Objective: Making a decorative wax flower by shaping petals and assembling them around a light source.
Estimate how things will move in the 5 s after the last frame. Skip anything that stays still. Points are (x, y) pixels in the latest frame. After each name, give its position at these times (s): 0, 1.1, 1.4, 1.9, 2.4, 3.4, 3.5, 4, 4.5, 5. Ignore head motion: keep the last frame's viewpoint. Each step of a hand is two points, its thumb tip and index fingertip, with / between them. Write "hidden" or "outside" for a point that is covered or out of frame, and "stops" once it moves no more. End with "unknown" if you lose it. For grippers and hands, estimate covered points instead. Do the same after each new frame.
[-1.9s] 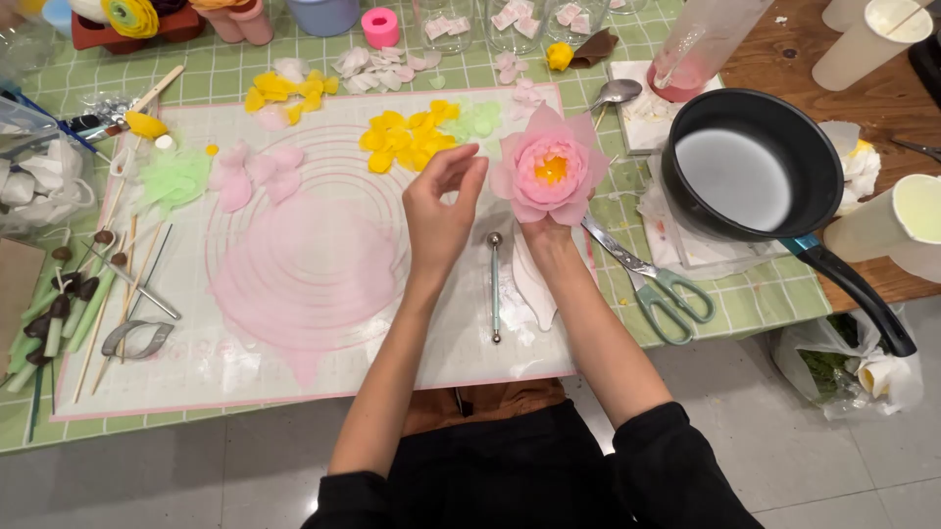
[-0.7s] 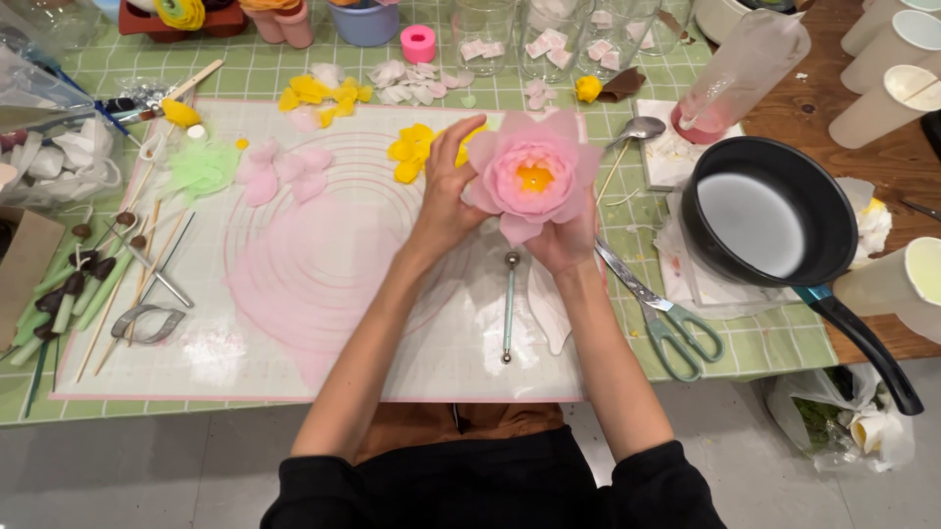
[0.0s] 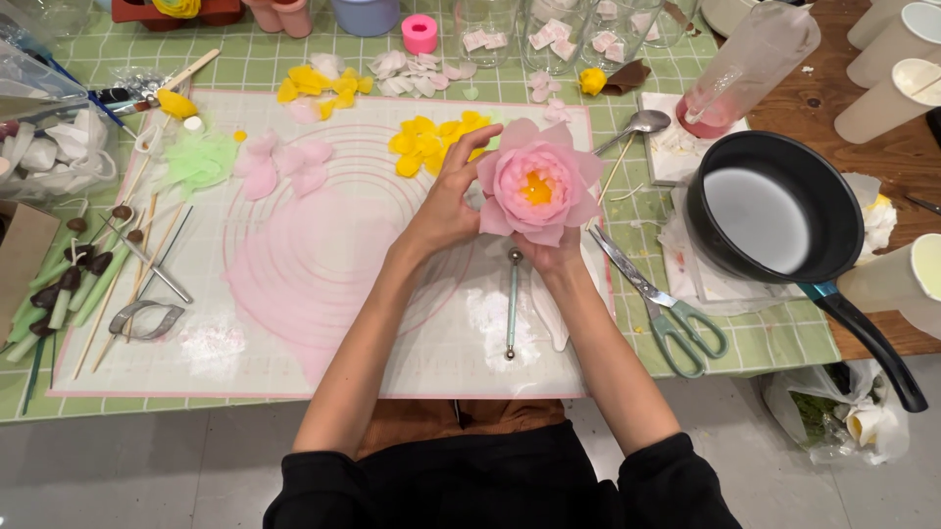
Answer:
left hand: (515, 209)/(514, 154) (509, 216)/(518, 155) (507, 217)/(515, 159) (505, 216)/(509, 163) (511, 222)/(511, 165) (514, 232)/(509, 174) (514, 229)/(508, 174) (524, 236)/(508, 168) stops
right hand: (570, 174)/(531, 153) (566, 179)/(530, 160) (564, 180)/(530, 161) (559, 189)/(527, 165) (554, 184)/(521, 167) (541, 186)/(517, 172) (539, 186)/(519, 172) (544, 192)/(525, 172) stops

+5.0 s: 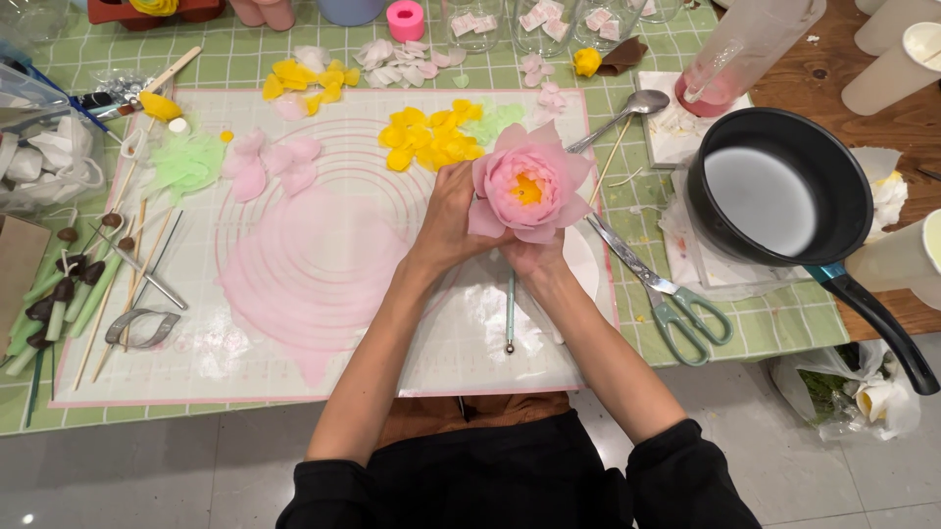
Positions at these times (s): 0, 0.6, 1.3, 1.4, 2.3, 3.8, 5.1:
pink wax lotus flower: (528, 185) (536, 184) (540, 186) (539, 186) (538, 185) (537, 185) (506, 169)
left hand: (519, 236)/(499, 163) (509, 240)/(497, 147) (490, 209)/(480, 204) (485, 210)/(479, 202) (488, 211)/(488, 198) (492, 212)/(491, 194) (435, 131)/(454, 134)
right hand: (540, 187)/(520, 165) (558, 182)/(524, 160) (556, 187)/(530, 160) (555, 186)/(531, 162) (554, 183)/(532, 166) (560, 182)/(533, 161) (526, 164)/(491, 158)

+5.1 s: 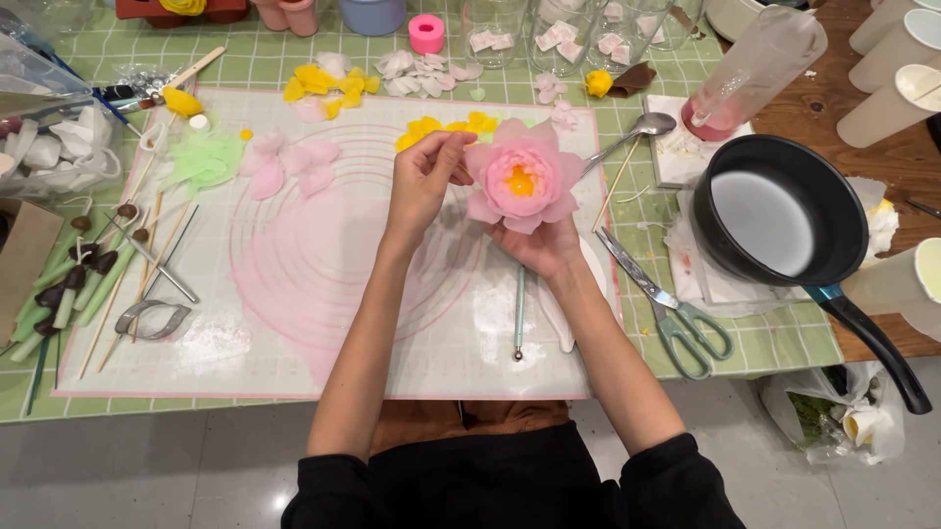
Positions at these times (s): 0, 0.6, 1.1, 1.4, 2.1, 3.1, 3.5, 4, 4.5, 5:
pink wax lotus flower: (522, 179) (547, 177) (537, 151) (536, 165) (543, 166) (548, 163) (549, 160) (545, 162) (548, 115) outside
left hand: (459, 139)/(476, 142) (494, 125)/(509, 124) (482, 136)/(477, 111) (507, 161)/(487, 118) (508, 175)/(489, 117) (502, 169)/(499, 137) (480, 151)/(488, 134) (485, 154)/(489, 136) (548, 184)/(533, 109) (591, 28)/outside
right hand: (542, 176)/(508, 168) (562, 146)/(525, 145) (560, 140)/(528, 134) (549, 147)/(523, 140) (556, 148)/(528, 138) (573, 149)/(540, 139) (570, 149)/(539, 139) (570, 149)/(541, 140) (596, 108)/(546, 95) (730, 60)/(696, 74)

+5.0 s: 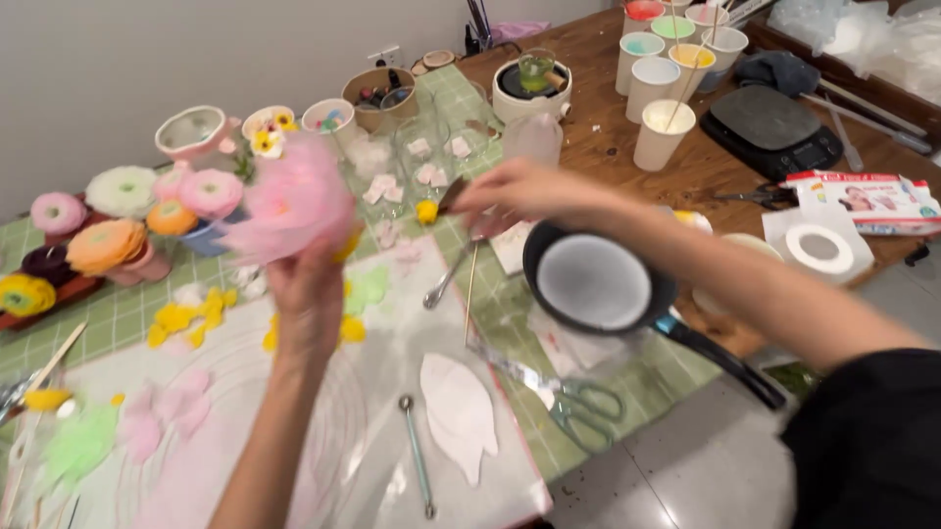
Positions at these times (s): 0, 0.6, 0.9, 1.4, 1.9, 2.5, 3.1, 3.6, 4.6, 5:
pink wax lotus flower: (294, 203) (230, 194) (241, 193) (253, 205) (250, 214) (214, 272) (339, 280) (407, 329) (415, 369) (414, 369)
left hand: (319, 242)/(287, 199) (256, 230)/(256, 194) (261, 223)/(253, 185) (272, 233)/(257, 196) (276, 243)/(268, 211) (247, 321)/(239, 263) (380, 322)/(329, 278) (409, 379)/(335, 320) (336, 368)/(341, 358) (326, 366)/(337, 362)
right hand: (469, 196)/(458, 208) (580, 114)/(587, 109) (575, 112)/(582, 111) (569, 113)/(580, 111) (584, 116)/(588, 105) (488, 155)/(490, 143) (445, 288)/(442, 265) (419, 301)/(381, 307) (411, 336)/(388, 339) (409, 342)/(386, 345)

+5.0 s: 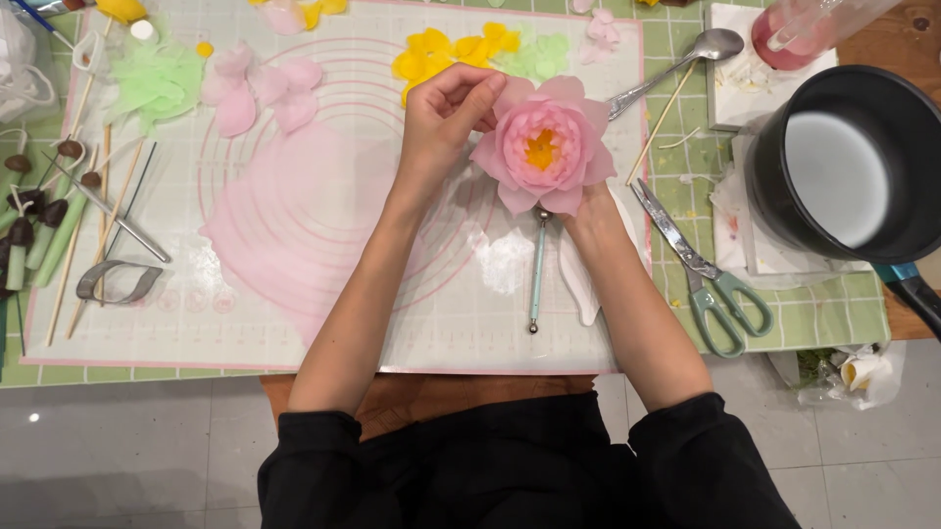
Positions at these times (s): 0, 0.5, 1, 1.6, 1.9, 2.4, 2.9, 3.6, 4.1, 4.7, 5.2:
pink wax lotus flower: (543, 148) (532, 145) (550, 140) (514, 155) (507, 157) (586, 102) (599, 117) (593, 93) (609, 90) (614, 91) (630, 93)
left hand: (496, 83)/(504, 86) (487, 82)/(494, 82) (489, 82)/(501, 78) (503, 106)/(502, 79) (486, 91)/(491, 87) (511, 103)/(495, 29) (555, 139)/(551, 70) (570, 128)/(564, 63) (679, 204)/(692, 115) (697, 213)/(711, 138) (632, 157)/(634, 65)
right hand: (555, 116)/(527, 106) (553, 109)/(520, 103) (553, 108)/(524, 103) (516, 95)/(482, 103) (522, 100)/(490, 103) (601, 80)/(562, 71) (624, 97)/(596, 77) (640, 80)/(604, 51) (607, 107)/(590, 82) (570, 107)/(580, 79) (587, 105)/(583, 58)

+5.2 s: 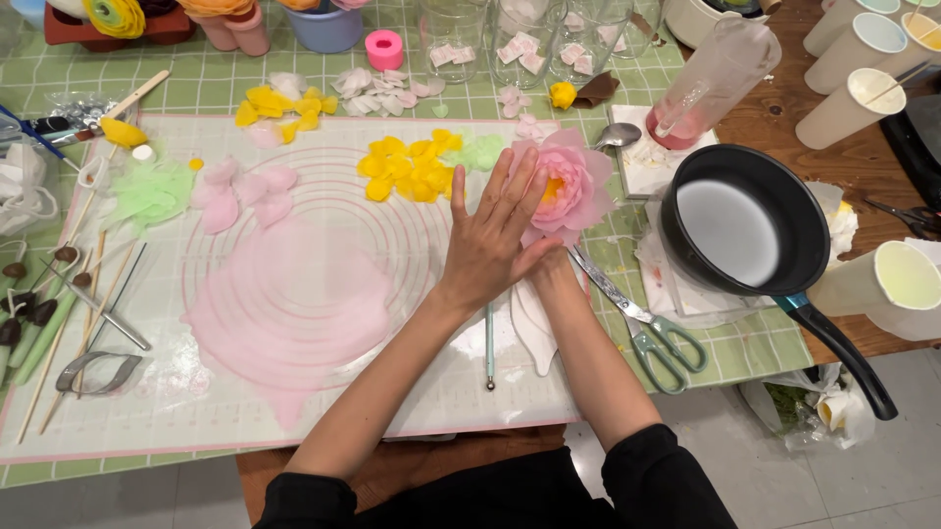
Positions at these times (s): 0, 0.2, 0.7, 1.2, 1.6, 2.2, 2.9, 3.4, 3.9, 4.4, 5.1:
pink wax lotus flower: (557, 187) (556, 182) (551, 180) (552, 183) (551, 182) (551, 184) (548, 184) (545, 182) (544, 184) (540, 188) (536, 172)
left hand: (558, 239)/(542, 172) (565, 251)/(567, 196) (586, 228)/(556, 211) (582, 229)/(550, 221) (587, 221)/(564, 205) (596, 213)/(591, 159) (504, 183)/(516, 152) (499, 171)/(502, 142) (510, 171)/(500, 142) (492, 145)/(490, 137) (601, 225)/(596, 218)
right hand: (523, 199)/(516, 163) (504, 202)/(517, 164) (507, 209)/(517, 171) (546, 272)/(550, 234) (542, 254)/(541, 215) (519, 191)/(509, 152) (521, 177)/(519, 157) (575, 164)/(544, 149) (566, 168)/(545, 151) (528, 177)/(541, 152) (535, 206)/(532, 183)

